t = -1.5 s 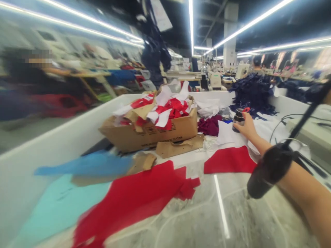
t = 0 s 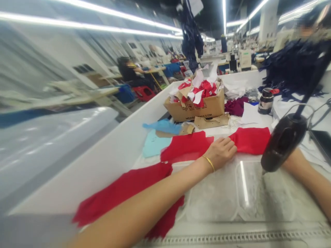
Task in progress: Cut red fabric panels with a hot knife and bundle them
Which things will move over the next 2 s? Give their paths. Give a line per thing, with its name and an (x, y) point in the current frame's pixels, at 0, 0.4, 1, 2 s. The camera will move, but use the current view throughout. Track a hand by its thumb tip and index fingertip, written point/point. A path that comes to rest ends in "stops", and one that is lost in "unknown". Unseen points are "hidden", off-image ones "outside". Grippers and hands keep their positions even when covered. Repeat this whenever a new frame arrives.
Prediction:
red fabric panel with narrow strap: (251, 141) (228, 183) (226, 178) (225, 179)
left hand: (231, 148)/(231, 153) (194, 213)/(199, 204) (198, 196)/(201, 197) (183, 161)/(185, 163)

